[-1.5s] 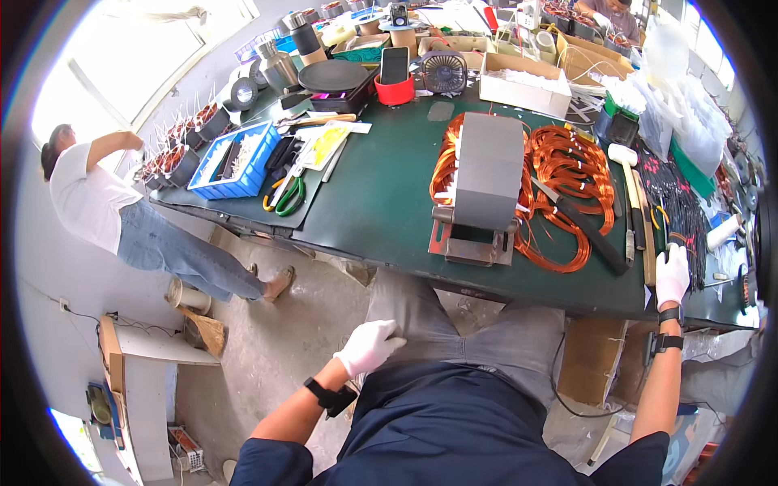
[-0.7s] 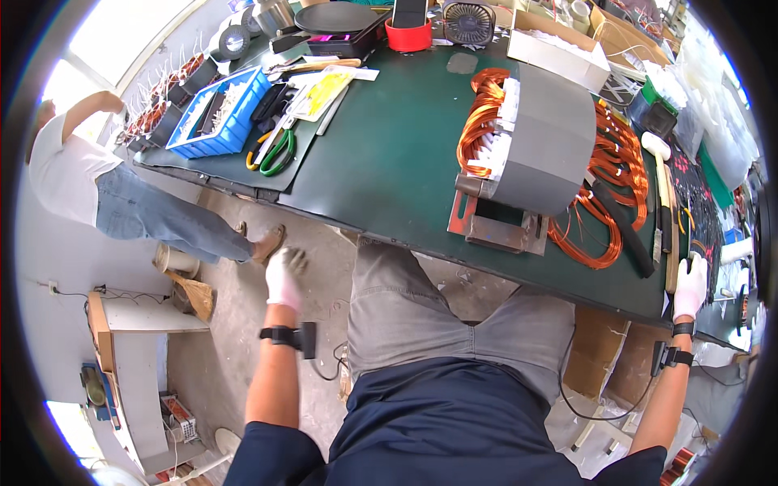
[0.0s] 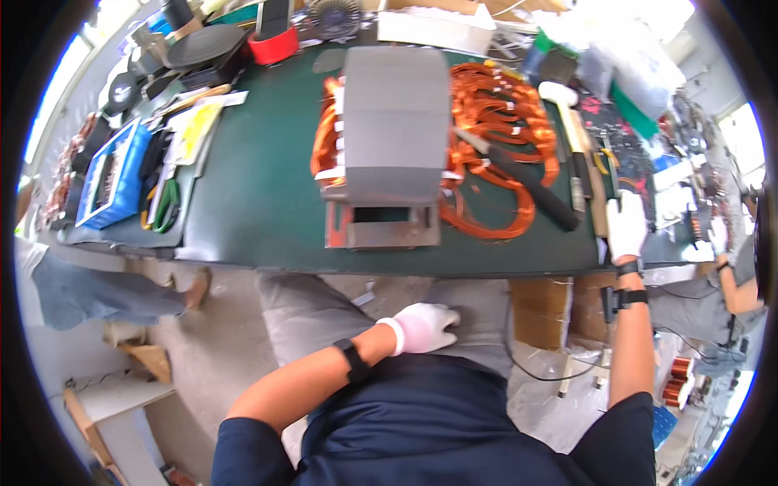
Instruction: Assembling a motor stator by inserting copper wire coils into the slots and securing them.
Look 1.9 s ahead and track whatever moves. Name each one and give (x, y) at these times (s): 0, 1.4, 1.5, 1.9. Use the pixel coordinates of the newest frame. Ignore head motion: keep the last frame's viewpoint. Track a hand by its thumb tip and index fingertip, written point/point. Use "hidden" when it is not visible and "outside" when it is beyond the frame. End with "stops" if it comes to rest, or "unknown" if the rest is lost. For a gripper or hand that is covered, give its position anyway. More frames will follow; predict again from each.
black-handled metal rod tool: (615, 185) (661, 209) (656, 207) (599, 195)
left hand: (448, 337)/(450, 321) (246, 207)/(258, 197) (280, 158)/(285, 134) (368, 138)/(372, 118)
right hand: (615, 201)/(621, 194) (649, 216)/(661, 198) (645, 220)/(649, 207) (589, 199)/(602, 190)

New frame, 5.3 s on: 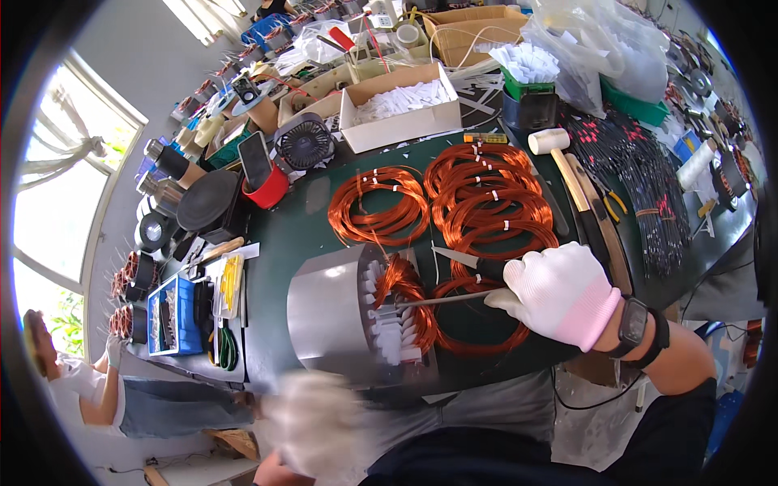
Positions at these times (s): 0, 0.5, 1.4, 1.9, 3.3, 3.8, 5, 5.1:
black-handled metal rod tool: (484, 295) (501, 312) (505, 322) (498, 313) stops
left hand: (363, 405)/(353, 379) (502, 337)/(487, 311) (495, 336)/(476, 328) (490, 332)/(479, 326) (501, 343)/(477, 335) (496, 346)/(475, 327) (501, 346)/(475, 322) (506, 346)/(479, 320)
right hand: (494, 303)/(526, 285) (513, 330)/(545, 311) (518, 340)/(549, 320) (513, 333)/(548, 312) (512, 329)/(548, 316) (512, 324)/(547, 310) (517, 321)/(542, 303) (522, 323)/(543, 310)

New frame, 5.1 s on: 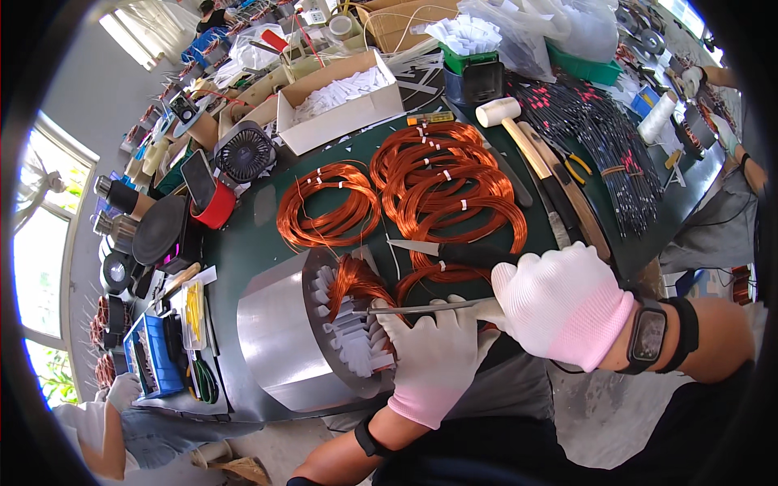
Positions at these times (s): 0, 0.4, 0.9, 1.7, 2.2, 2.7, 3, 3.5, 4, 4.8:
black-handled metal rod tool: (474, 304) (473, 303) (476, 305) (468, 301) (482, 312) (478, 322) (466, 307) (468, 298) (463, 303) (446, 294)
left hand: (485, 332)/(451, 309) (482, 332)/(451, 306) (485, 328)/(452, 326) (483, 329)/(449, 323) (481, 332)/(451, 312) (479, 332)/(448, 317) (472, 327)/(449, 318) (480, 335)/(450, 336) stops
right hand: (497, 307)/(519, 290) (488, 311)/(511, 303) (491, 310)/(496, 310) (499, 299)/(523, 280) (519, 293)/(536, 298) (512, 321)/(534, 310) (475, 322)/(519, 296) (483, 315)/(521, 289) (493, 303)/(514, 285) (472, 274)/(478, 268)

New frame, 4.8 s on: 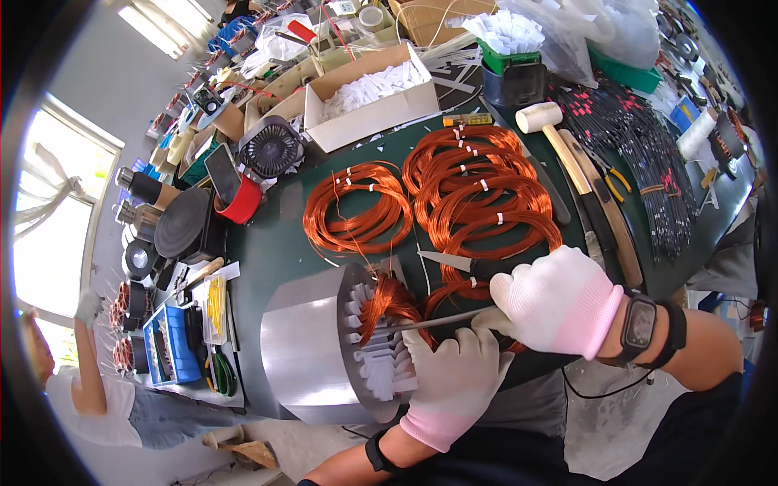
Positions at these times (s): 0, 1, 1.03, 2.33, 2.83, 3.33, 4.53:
black-handled metal rod tool: (477, 315) (503, 330) (503, 329) (508, 330) (507, 328) (503, 326) (504, 321)
left hand: (502, 352)/(477, 350) (505, 347)/(478, 329) (505, 348)/(478, 329) (510, 352)/(485, 344) (511, 350)/(482, 349) (505, 349)/(481, 348) (506, 355)/(479, 335)
right hand: (505, 297)/(512, 290) (520, 345)/(554, 321) (520, 345)/(553, 321) (523, 344)/(561, 322) (520, 343)/(559, 328) (517, 341)/(559, 321) (522, 336)/(558, 311)

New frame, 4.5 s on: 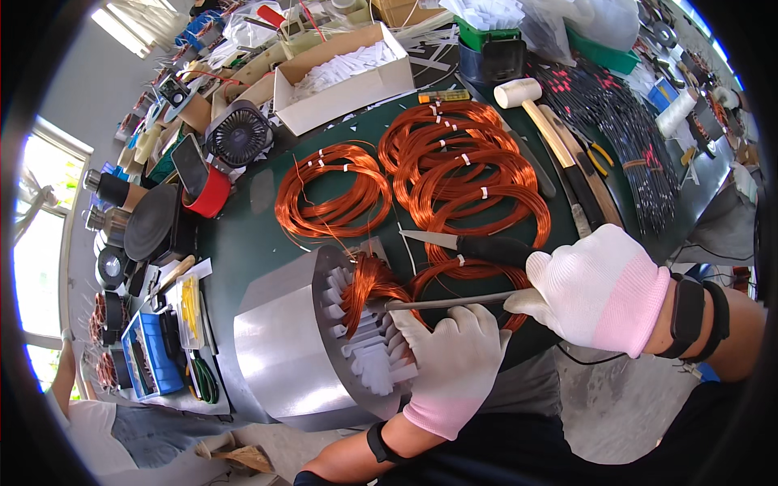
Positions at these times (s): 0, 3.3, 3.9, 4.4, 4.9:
black-handled metal rod tool: (498, 298) (474, 258) (508, 254) (541, 286) (567, 235)
left hand: (498, 334)/(469, 316) (326, 324)/(313, 285) stops
right hand: (518, 311)/(553, 283) (622, 278)/(614, 255) (689, 257)/(685, 237) (671, 240)/(668, 219) unknown

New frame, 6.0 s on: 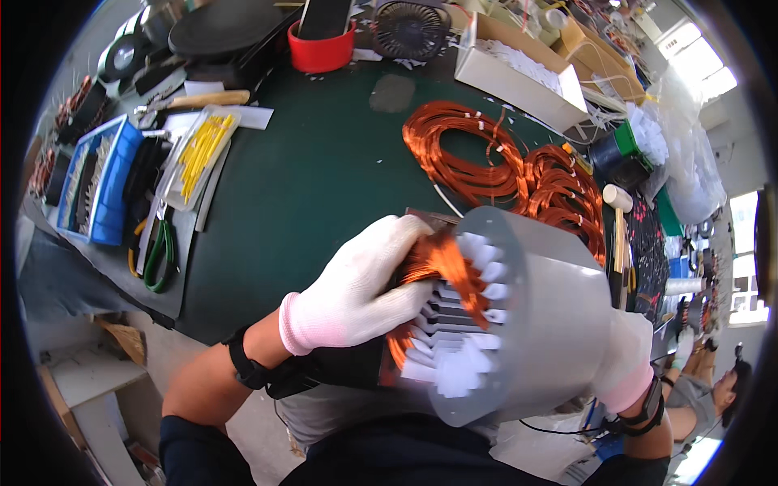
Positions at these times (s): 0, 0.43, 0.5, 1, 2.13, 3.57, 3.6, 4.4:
black-handled metal rod tool: hidden (557, 319) (558, 327) (573, 318) (609, 328) stops
right hand: (563, 342)/(587, 333) (534, 339)/(571, 328) (537, 344)/(572, 333) (547, 337)/(581, 329) (548, 378)/(563, 367) (617, 330)/(607, 330) (634, 328)/(623, 332) (718, 323)/(711, 319)

